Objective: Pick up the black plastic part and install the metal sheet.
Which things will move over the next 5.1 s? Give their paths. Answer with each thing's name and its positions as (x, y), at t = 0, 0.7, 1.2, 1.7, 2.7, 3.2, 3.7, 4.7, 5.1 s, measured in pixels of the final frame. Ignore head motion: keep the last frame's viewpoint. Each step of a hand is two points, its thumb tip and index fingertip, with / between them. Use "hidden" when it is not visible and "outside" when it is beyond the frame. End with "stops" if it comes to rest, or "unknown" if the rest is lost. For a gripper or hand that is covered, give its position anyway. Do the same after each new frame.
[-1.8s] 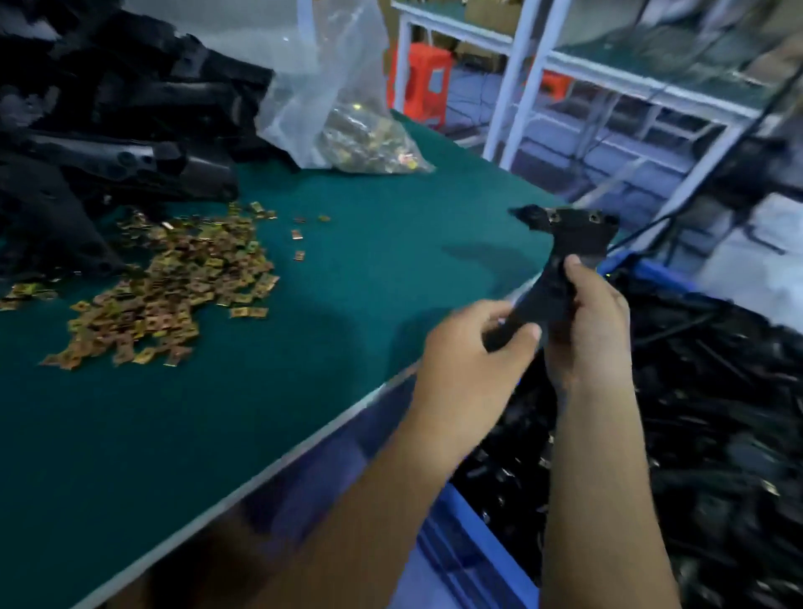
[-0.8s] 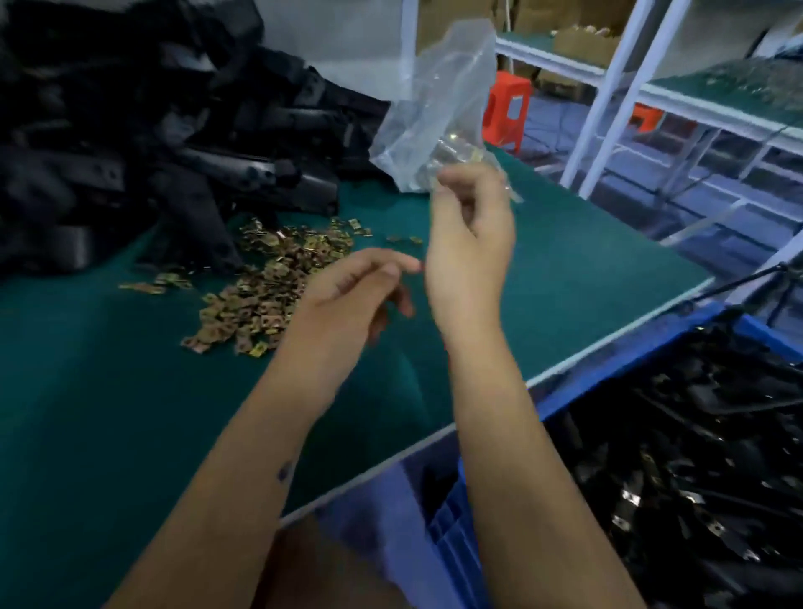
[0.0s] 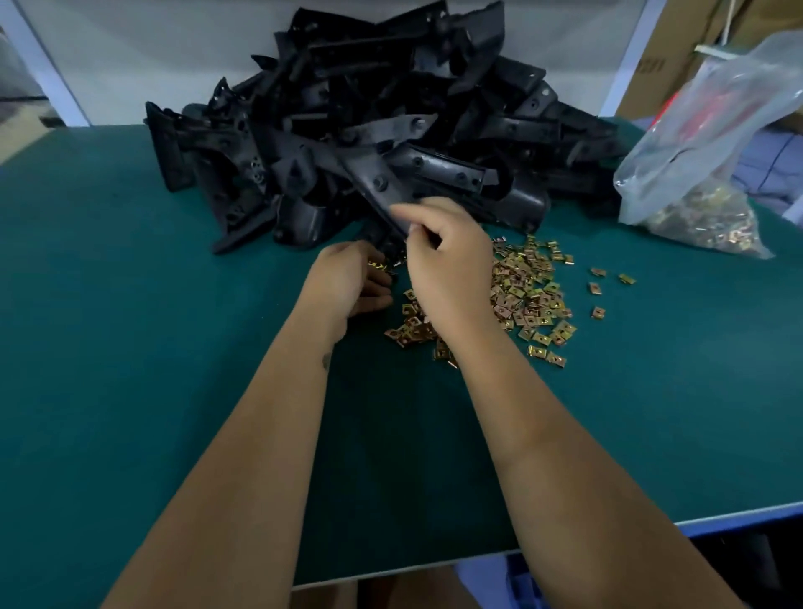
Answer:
black plastic bracket: (370, 185) (318, 216) (322, 196) (318, 212) (338, 230) stops
left hand: (373, 256)/(386, 259) (255, 199)/(332, 217) (342, 226)/(322, 226) (333, 227)/(287, 210) (361, 219)/(363, 219) (371, 222)/(362, 212) (367, 225)/(351, 216) (367, 228)/(337, 208) (371, 231)/(335, 208)
right hand: (421, 229)/(393, 208) (397, 263)/(383, 261) (391, 274)/(384, 265) (395, 238)/(387, 225) (397, 231)/(401, 211) (400, 221)/(398, 217) (397, 225)/(398, 221) stops

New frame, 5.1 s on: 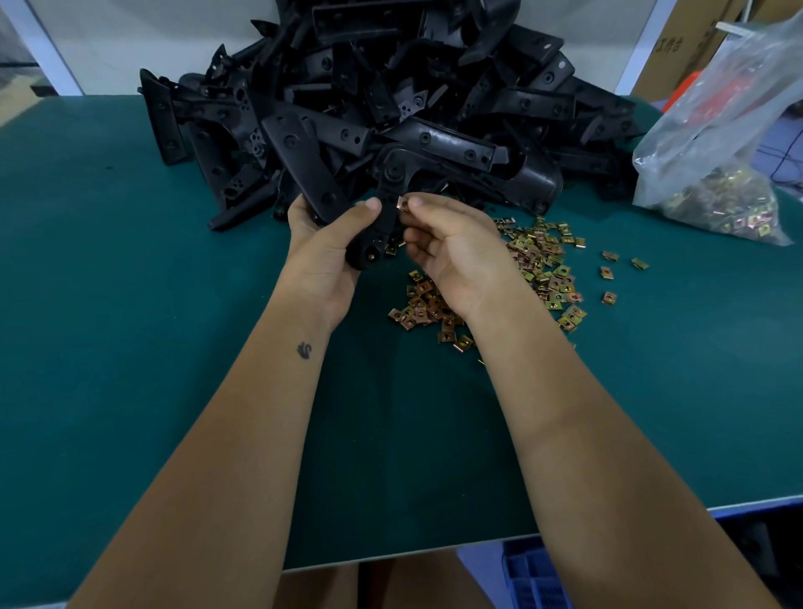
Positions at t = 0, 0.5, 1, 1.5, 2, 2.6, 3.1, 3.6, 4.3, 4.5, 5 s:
black plastic bracket: (341, 206) (348, 208) (360, 210) (355, 207) (339, 203) (313, 203) (316, 204) (321, 205) (329, 203) stops
small brass metal clip: (401, 202) (406, 204) (407, 211) (403, 201) (386, 193) (354, 184) (356, 184) (362, 184) (372, 186) (370, 185) (369, 178)
small brass metal clip: hidden hidden hidden hidden hidden hidden hidden (397, 221) (392, 214) (389, 206) (384, 214)
left hand: (376, 208)/(339, 183) (383, 206)/(344, 185) (396, 214)/(355, 188) (393, 209)/(356, 186) (369, 201)/(344, 187) (343, 198)/(320, 197) (346, 198)/(325, 193) (353, 202)/(330, 194) (363, 207)/(333, 193) (363, 206)/(333, 189) (362, 207)/(333, 183)
right hand: (406, 208)/(401, 201) (405, 211)/(410, 193) (408, 216)/(422, 193) (405, 206)/(411, 191) (431, 222)/(413, 230) (371, 271)/(365, 233) (399, 240)/(389, 233) (403, 221)/(397, 204) (389, 228)/(391, 213) (383, 223)/(385, 212) (385, 223)/(380, 215)

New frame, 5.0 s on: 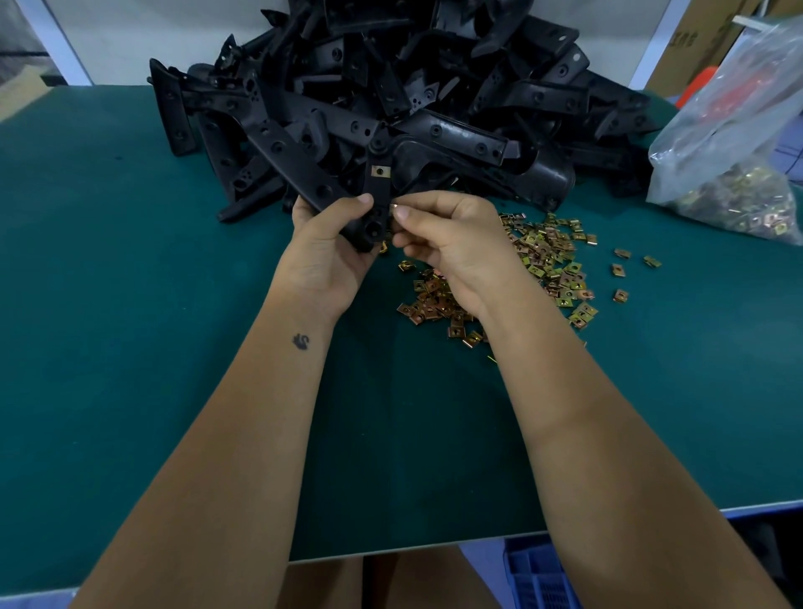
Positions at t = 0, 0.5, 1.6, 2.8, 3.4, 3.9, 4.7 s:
black plastic bracket: (336, 191) (336, 190) (340, 184) (359, 192) (353, 188) (352, 189) (367, 195)
small brass metal clip: (380, 171) (379, 168) (387, 166) (408, 177) (399, 172) (397, 175) (411, 164)
small brass metal clip: (395, 207) (396, 201) (394, 210) (401, 221) (395, 218) (390, 219) (413, 200)
left hand: (373, 200)/(344, 176) (370, 201)/(344, 173) (373, 212)/(335, 160) (388, 216)/(367, 171) (386, 215)/(377, 177) (382, 219)/(363, 175) (377, 200)/(358, 189)
right hand: (396, 217)/(391, 209) (402, 205)/(400, 206) (397, 209)/(395, 215) (410, 185)/(409, 200) (403, 191)/(401, 207) (391, 217)/(390, 218) (427, 161)/(399, 182)

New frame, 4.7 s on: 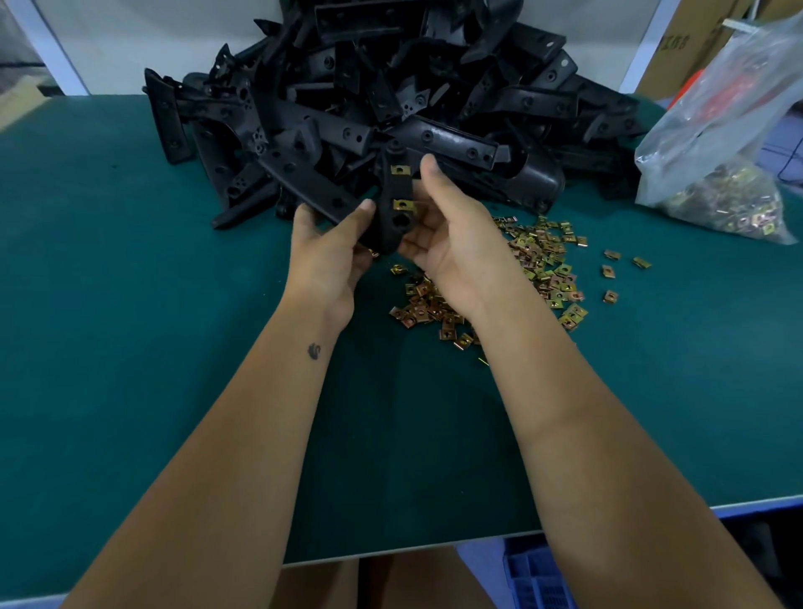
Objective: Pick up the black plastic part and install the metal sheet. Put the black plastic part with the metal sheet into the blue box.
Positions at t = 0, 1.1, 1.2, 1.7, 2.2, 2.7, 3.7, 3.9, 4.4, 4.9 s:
black plastic bracket: (358, 201) (746, 266) outside outside hidden hidden hidden hidden hidden hidden
black plastic bracket: (493, 161) (493, 161) (493, 161) (493, 161) (493, 161) (482, 157) (391, 177) (363, 196) (341, 191) (313, 191)
small brass metal clip: (400, 170) outside outside hidden hidden hidden hidden hidden hidden hidden
small brass metal clip: (403, 205) outside outside hidden hidden hidden hidden hidden hidden hidden
left hand: (368, 205)/(350, 195) (659, 260)/(670, 273) (798, 319)/outside outside outside (399, 210)/(427, 204) (331, 205)/(355, 197) (340, 202)/(352, 186) (350, 210)/(332, 185) (324, 205)/(312, 197)
right hand: (415, 167)/(389, 188) (743, 266)/(757, 271) outside outside outside (465, 183)/(454, 182) (443, 188)/(437, 163) (405, 217)/(400, 204) (390, 230)/(378, 229) (383, 267)/(386, 259)

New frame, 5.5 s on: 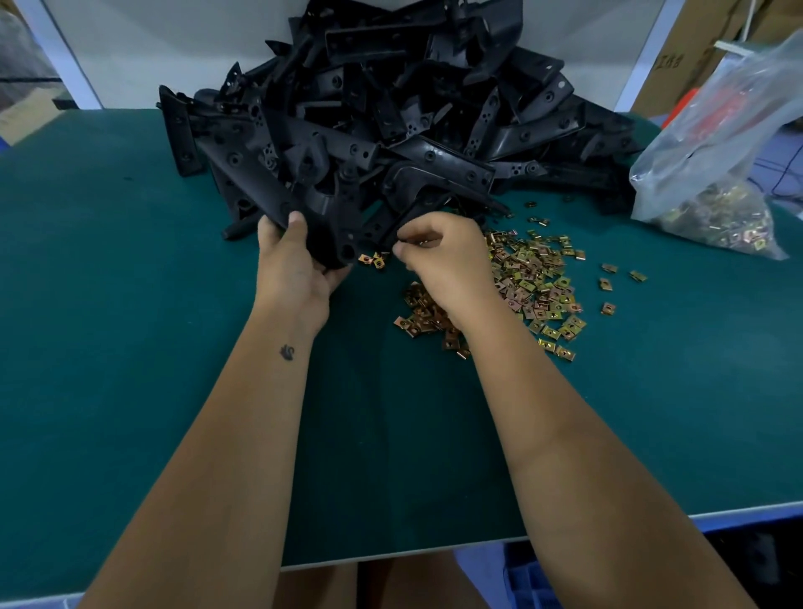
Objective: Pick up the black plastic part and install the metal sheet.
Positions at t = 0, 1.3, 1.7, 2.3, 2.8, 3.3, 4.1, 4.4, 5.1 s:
black plastic bracket: (301, 211) (344, 220) (347, 219) (348, 219) (351, 217) (357, 216) (361, 219) (358, 220) (335, 221)
small brass metal clip: (400, 241) (407, 214) (406, 212) (409, 214) (409, 216) (417, 212) (411, 216) (408, 217) (380, 205)
left hand: (297, 214)/(303, 198) (375, 223)/(353, 206) (381, 227)/(359, 206) (381, 228)/(357, 205) (386, 230)/(362, 206) (395, 233)/(367, 203) (401, 241)/(373, 206) (396, 237)/(373, 211) (366, 228)/(352, 219)
right hand: (397, 245)/(397, 235) (410, 222)/(406, 212) (410, 222)/(406, 213) (411, 223)/(408, 215) (406, 223)/(409, 214) (414, 217)/(420, 213) (409, 223)/(424, 216) (412, 211)/(420, 209) (460, 257)/(477, 232)

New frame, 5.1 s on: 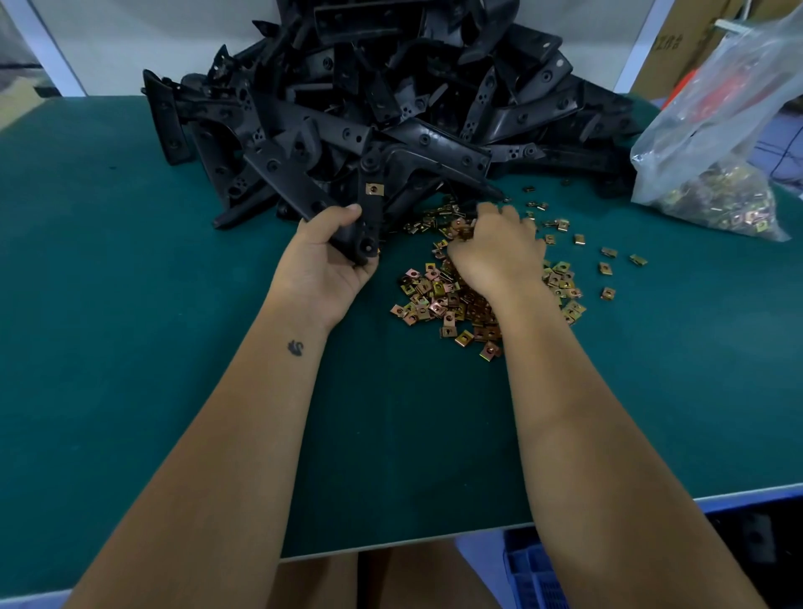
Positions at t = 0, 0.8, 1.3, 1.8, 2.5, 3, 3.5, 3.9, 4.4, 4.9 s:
black plastic bracket: (329, 208) (325, 207) (325, 207) (328, 207) (327, 207) (323, 207) (324, 201) (336, 196) (340, 194) (346, 196)
small brass metal clip: (374, 190) (371, 187) (371, 188) (373, 188) (372, 187) (369, 184) (373, 179) (383, 170) (388, 171) (394, 176)
small brass metal clip: hidden (429, 214) hidden hidden (402, 212) (389, 213) (385, 215) (393, 207) (396, 211) (398, 216)
left hand: (360, 214)/(345, 205) (359, 212)/(351, 200) (359, 211)/(349, 197) (359, 210)/(349, 197) (359, 211)/(350, 198) (358, 212)/(348, 198) (363, 221)/(350, 186) (372, 211)/(355, 185) (375, 210)/(358, 182) (380, 213)/(366, 182)
right hand: (457, 243)/(474, 217) (444, 227)/(422, 202) (421, 218)/(415, 198) (426, 229)/(421, 210) (399, 228)/(395, 200) (396, 211)/(396, 202) (384, 218)/(388, 202) (392, 213)/(395, 197) (395, 215)/(406, 201) (397, 222)/(412, 205)

